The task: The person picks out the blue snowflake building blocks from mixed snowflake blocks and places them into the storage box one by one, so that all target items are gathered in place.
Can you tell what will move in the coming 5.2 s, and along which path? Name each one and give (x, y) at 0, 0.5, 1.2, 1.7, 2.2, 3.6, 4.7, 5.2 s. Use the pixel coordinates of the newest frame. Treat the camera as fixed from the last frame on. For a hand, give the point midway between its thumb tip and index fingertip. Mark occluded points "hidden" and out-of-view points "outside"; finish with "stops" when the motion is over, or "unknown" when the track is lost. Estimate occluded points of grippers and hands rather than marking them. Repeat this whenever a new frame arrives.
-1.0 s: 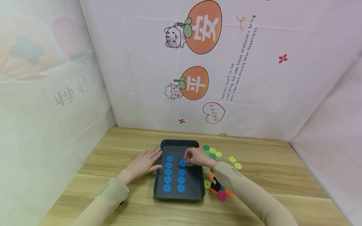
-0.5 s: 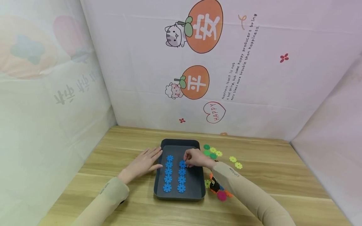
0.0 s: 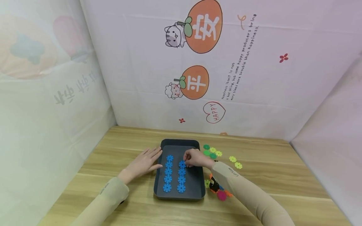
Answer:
blue snowflake block: (221, 187) (221, 187) (221, 187) (221, 187) (221, 185) (214, 171) (185, 157) (183, 158)
right hand: (189, 163) (190, 160) (215, 169) (224, 184) (225, 187) (218, 168) (190, 154) (188, 154)

